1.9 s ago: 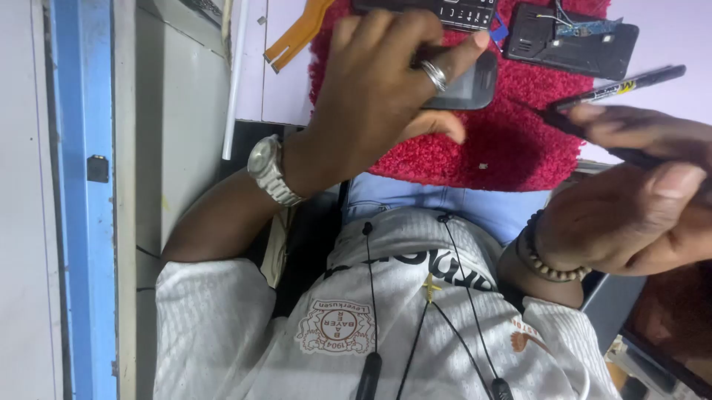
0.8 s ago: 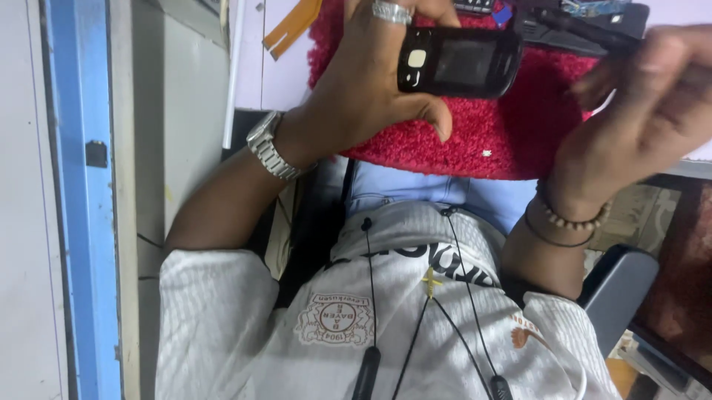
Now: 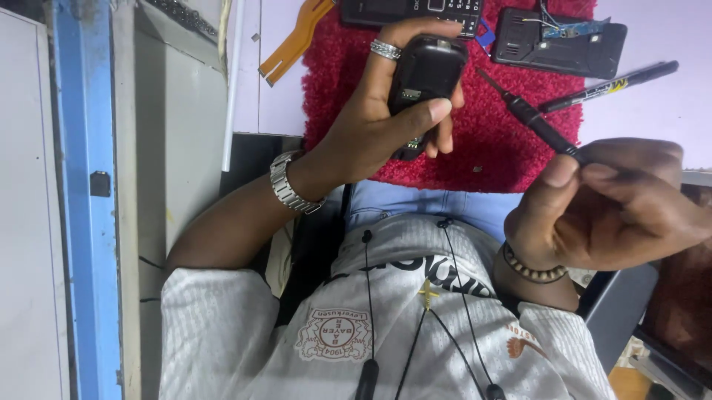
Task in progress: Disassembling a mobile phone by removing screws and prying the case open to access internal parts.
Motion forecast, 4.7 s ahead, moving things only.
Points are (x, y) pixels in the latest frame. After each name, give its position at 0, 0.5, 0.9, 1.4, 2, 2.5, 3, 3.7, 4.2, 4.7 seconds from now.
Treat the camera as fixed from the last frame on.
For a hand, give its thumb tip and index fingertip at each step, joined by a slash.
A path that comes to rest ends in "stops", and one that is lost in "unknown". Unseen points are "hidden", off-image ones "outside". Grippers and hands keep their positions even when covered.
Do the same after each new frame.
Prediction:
small black phone with open battery compartment: (424, 93) (425, 91) (411, 99) (408, 93) (415, 91) (421, 103) stops
black precision screwdriver: (543, 127) (526, 121) (509, 56) (548, 39) hidden hidden hidden hidden hidden hidden
left hand: (447, 108)/(451, 30) (446, 105)/(453, 31) (373, 53)/(449, 33) (389, 41)/(440, 40) (404, 53)/(445, 36) (445, 107)/(456, 50) (442, 102)/(454, 47) (438, 104)/(445, 45) stops
right hand: (575, 149)/(587, 177) (543, 140)/(547, 168) (555, 75)/(584, 106) (526, 42)/(512, 28) (550, 24)/(575, 62) (573, 96)/(588, 77) (573, 87)/(588, 78) (534, 101)/(568, 85) (564, 57)/(574, 75) (574, 57)/(576, 65)

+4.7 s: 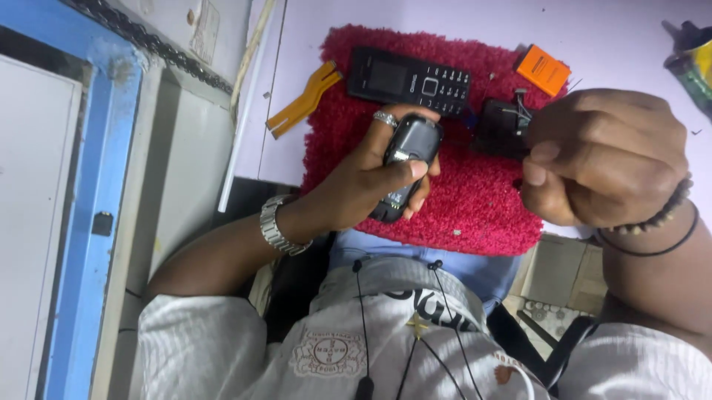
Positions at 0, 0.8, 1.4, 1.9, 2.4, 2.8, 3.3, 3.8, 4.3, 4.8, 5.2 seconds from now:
small black phone with open battery compartment: (406, 164) (404, 165) (404, 165) (404, 165) (404, 162) (407, 166) (413, 171) (416, 167) (415, 172) stops
black precision screwdriver: hidden hidden hidden hidden hidden hidden (495, 158) (489, 158) (486, 170) (477, 163) (514, 175)
left hand: (422, 170)/(435, 120) (423, 170)/(435, 119) (423, 170)/(435, 119) (423, 170)/(435, 118) (421, 165)/(433, 114) (425, 171)/(444, 155) (428, 174)/(439, 163) (424, 197)/(440, 136) (419, 185)/(437, 140) (419, 185)/(437, 154) (421, 188)/(442, 145)
right hand: (533, 156)/(537, 159) (530, 154)/(533, 160) (548, 181)/(534, 155) (536, 156)/(541, 159) (536, 144)/(546, 164) (534, 150)/(547, 172) (521, 177)/(541, 168) (535, 154)/(542, 185) (489, 190)/(535, 194) (517, 173)/(527, 196) (536, 206)/(556, 190)

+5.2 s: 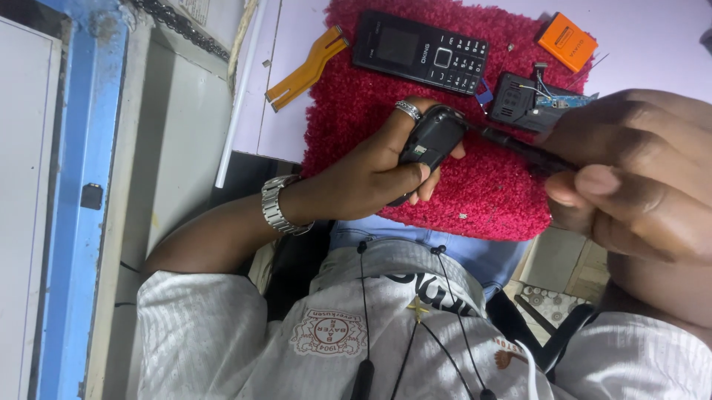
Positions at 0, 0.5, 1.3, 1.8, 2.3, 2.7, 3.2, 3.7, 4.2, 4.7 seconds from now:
black precision screwdriver: (532, 153) (502, 161) (501, 149) (502, 142) (489, 143) (496, 138) (495, 135) (497, 138) (498, 138) (517, 143)
left hand: (428, 167)/(453, 121) (428, 164)/(450, 115) (422, 166)/(445, 119) (419, 166)/(441, 113) (419, 169)/(439, 134) (420, 164)/(444, 100) (419, 164)/(444, 104) (421, 164)/(445, 121) (419, 165)/(446, 117) (419, 164)/(444, 127)
right hand: (553, 189)/(580, 171) (527, 180)/(520, 191) (549, 160)/(535, 115) (547, 138)/(532, 131) (528, 167)/(518, 136) (526, 173)/(536, 148) (554, 137)/(567, 192) (534, 136)/(539, 150) (504, 162)/(540, 144) (555, 163)/(577, 146)

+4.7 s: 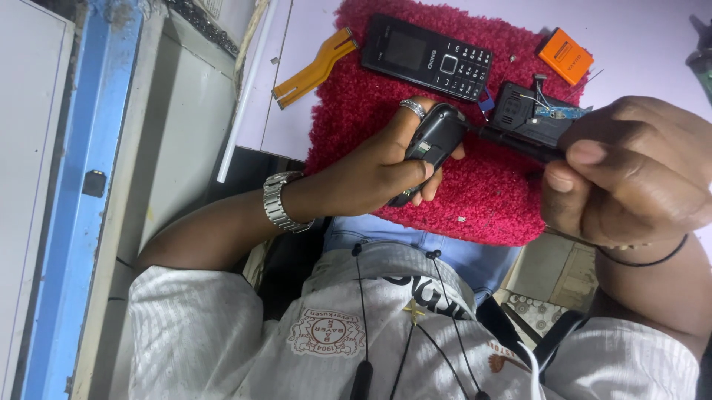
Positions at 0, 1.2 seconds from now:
left hand: (426, 165)/(452, 130) (425, 163)/(458, 101)
right hand: (561, 166)/(582, 151) (568, 115)/(568, 144)

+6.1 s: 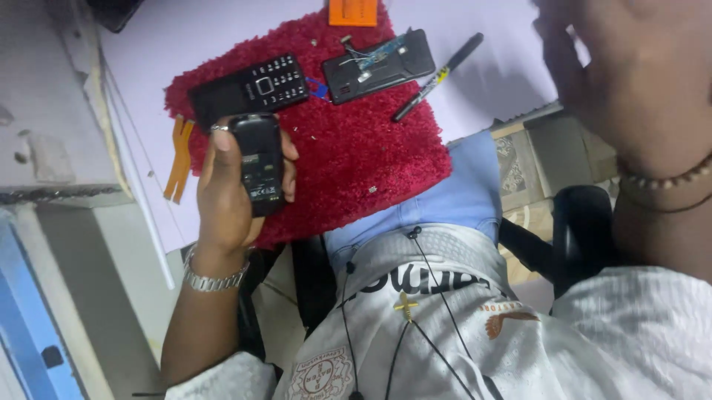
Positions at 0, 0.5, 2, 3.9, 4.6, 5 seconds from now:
small black phone with open battery compartment: (259, 164) (259, 166) (211, 155) (230, 155) (230, 159) (236, 176)
black keypad phone with white keys: (249, 91) (249, 91) (242, 39) (230, 82) stops
left hand: (221, 136)/(270, 130) (222, 140)/(268, 135) (154, 147)/(211, 117) (183, 132)/(240, 109) (177, 136)/(251, 122) (158, 162)/(266, 126)
right hand: (528, 31)/(522, 19) (436, 119)/(426, 35) (274, 61)/(284, 35) (448, 45)/(442, 42) (441, 31)/(439, 24) (454, 28)/(442, 17)

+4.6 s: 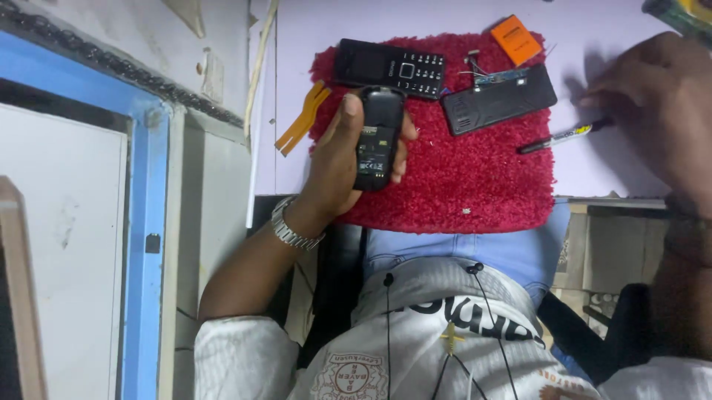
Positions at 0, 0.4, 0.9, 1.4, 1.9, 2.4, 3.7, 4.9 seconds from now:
small black phone with open battery compartment: (377, 139) (382, 155) (382, 151) (385, 151) (383, 151) (382, 149) (379, 152) (370, 150)
thin metal prying blade: hidden (627, 100) (465, 144) (452, 156) (428, 174) (415, 186) (410, 201) (396, 199)
left hand: (353, 102)/(404, 113) (334, 119)/(422, 122) (340, 111)/(425, 132) (361, 110)/(429, 130) (359, 113)/(424, 133) (376, 133)/(396, 122) (372, 133)/(391, 118) (366, 130)/(381, 120)
right hand: (590, 93)/(592, 87) (625, 96)/(619, 82) (476, 153)/(488, 151) (469, 159)/(472, 152) (422, 180)/(433, 173) (421, 189)/(427, 189) (417, 199)/(418, 197) (405, 201)/(405, 198)

